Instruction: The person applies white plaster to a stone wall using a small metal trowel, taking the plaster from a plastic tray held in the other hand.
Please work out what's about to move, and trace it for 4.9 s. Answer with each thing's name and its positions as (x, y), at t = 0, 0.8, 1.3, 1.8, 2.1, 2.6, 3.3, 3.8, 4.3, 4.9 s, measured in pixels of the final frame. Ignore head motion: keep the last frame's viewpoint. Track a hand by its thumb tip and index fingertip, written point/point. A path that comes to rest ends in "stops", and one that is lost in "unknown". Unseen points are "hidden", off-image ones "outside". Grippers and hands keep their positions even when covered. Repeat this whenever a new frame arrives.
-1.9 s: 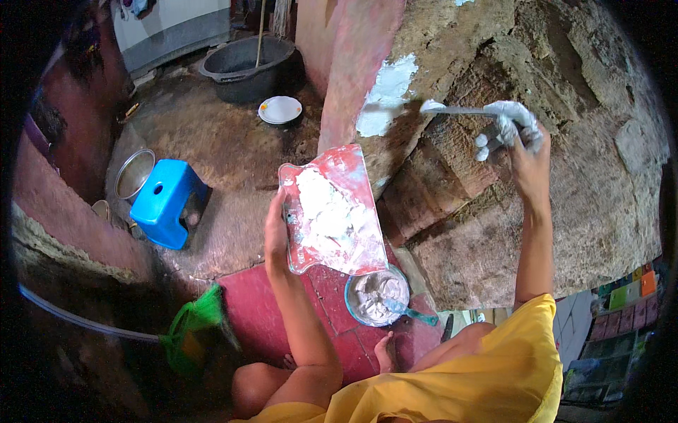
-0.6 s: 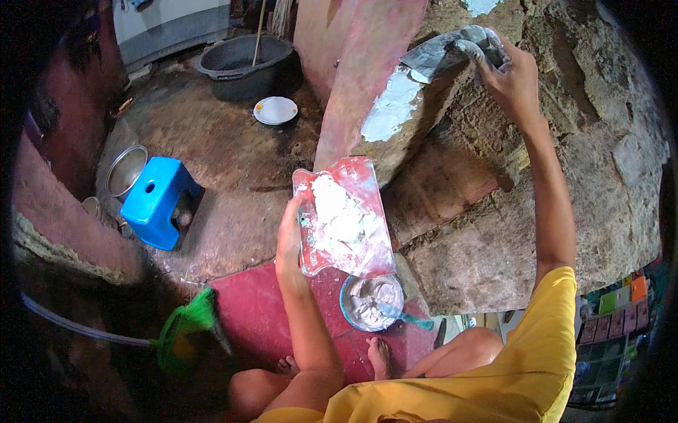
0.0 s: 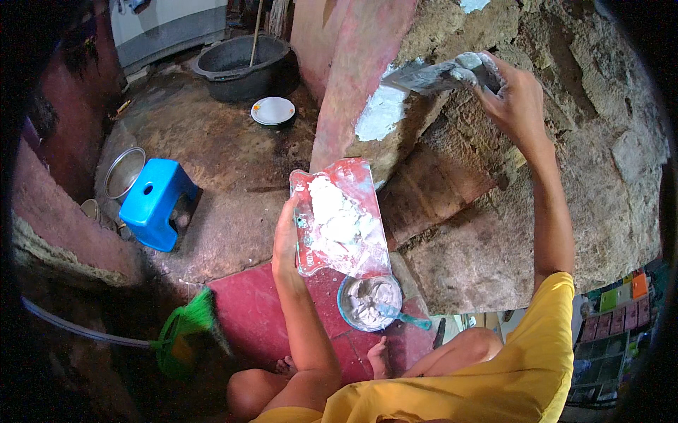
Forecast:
small flat metal trowel: (429, 77) (442, 71) (448, 60) (464, 68) (444, 69) (460, 54) (453, 61) (443, 66) (449, 69) (457, 67)
right hand: (479, 81)/(481, 56) (478, 77)/(482, 53) (478, 63)/(490, 44) (499, 72)/(505, 52) (480, 75)/(485, 50) (495, 57)/(504, 38) (487, 62)/(495, 46) (479, 73)/(483, 47) (486, 72)/(490, 45) (487, 66)/(497, 51)

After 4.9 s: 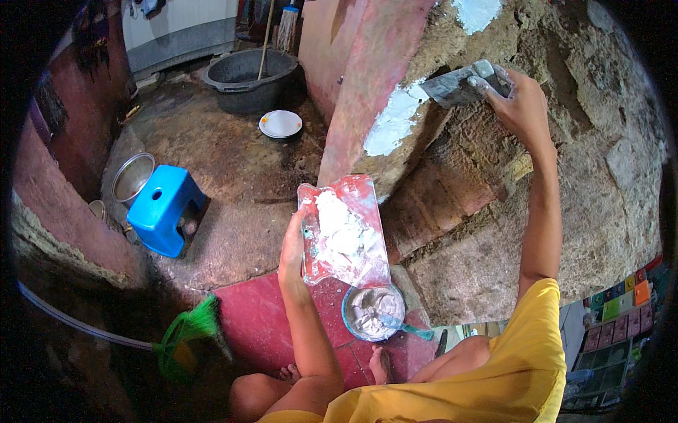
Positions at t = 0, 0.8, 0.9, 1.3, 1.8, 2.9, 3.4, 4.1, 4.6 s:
small flat metal trowel: (458, 87) (452, 86) (441, 95) (446, 87) (440, 95) (438, 93) (438, 173) (430, 207) (414, 213)
red plastic plaster tray: (344, 233) (344, 232) (343, 233) (344, 231) (344, 232) (343, 233) (346, 233) (330, 237) (291, 237)
left hand: (303, 207)/(322, 204) (304, 208)/(322, 205) (304, 208)/(322, 205) (303, 208)/(322, 205) (304, 208)/(321, 205) (305, 208)/(325, 205) (308, 208)/(325, 202) (282, 214)/(297, 201) (238, 223)/(251, 210)
right hand: (485, 86)/(495, 70) (483, 87)/(491, 67) (478, 94)/(485, 73) (478, 91)/(486, 70) (483, 96)/(485, 72) (480, 94)/(486, 70) (467, 176)/(462, 166) (443, 210)/(433, 208) (434, 218)/(428, 210)

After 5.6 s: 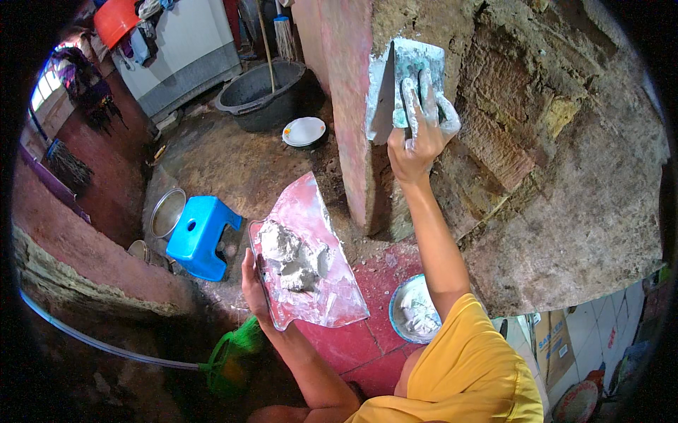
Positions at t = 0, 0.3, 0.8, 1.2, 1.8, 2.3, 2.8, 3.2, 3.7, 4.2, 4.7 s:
small flat metal trowel: (418, 79) (411, 89) (403, 95) (405, 115) (403, 116) (405, 119) (405, 121) (411, 120) (402, 121) (401, 127) (407, 117)
right hand: (403, 122)/(408, 92) (400, 122)/(402, 93) (391, 134)/(392, 104) (396, 151)/(397, 124) (395, 152)/(394, 125) (398, 152)/(400, 129) (400, 153)/(400, 130) (404, 152)/(405, 130) (395, 157)/(397, 133) (393, 165)/(391, 144) (396, 155)/(396, 133)

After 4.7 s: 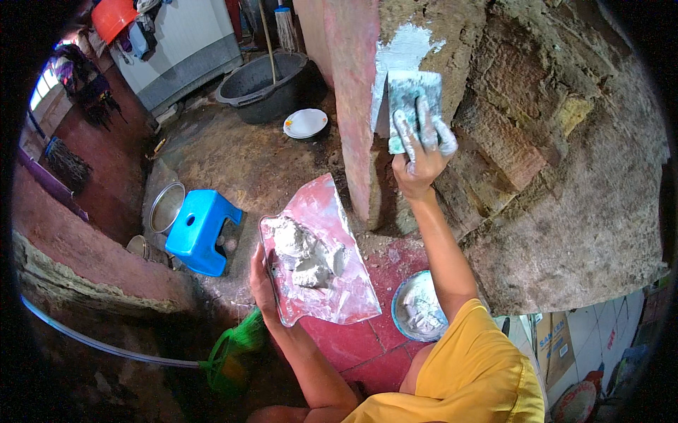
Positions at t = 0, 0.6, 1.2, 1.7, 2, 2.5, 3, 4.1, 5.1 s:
small flat metal trowel: (414, 109) (412, 125) (414, 132) (423, 174) (378, 227) (431, 218) (409, 242) (413, 258) (376, 240)
red plastic plaster tray: (317, 257) (318, 257) (318, 258) (328, 253) (338, 253) (328, 254) (346, 268) (354, 289) (344, 276)
left hand: (256, 250)/(275, 236) (259, 248)/(277, 236) (259, 248)/(278, 236) (268, 250)/(278, 238) (290, 242)/(297, 227) (270, 246)/(282, 239) (295, 251)/(307, 240) (328, 260)/(339, 259) (303, 258)/(314, 255)
right hand: (402, 149)/(403, 126) (405, 161)/(401, 139) (404, 166)/(401, 146) (423, 203)/(421, 183) (405, 251)/(396, 239) (450, 225)/(448, 210) (421, 231)/(413, 220) (413, 249)/(406, 235) (464, 245)/(462, 229)

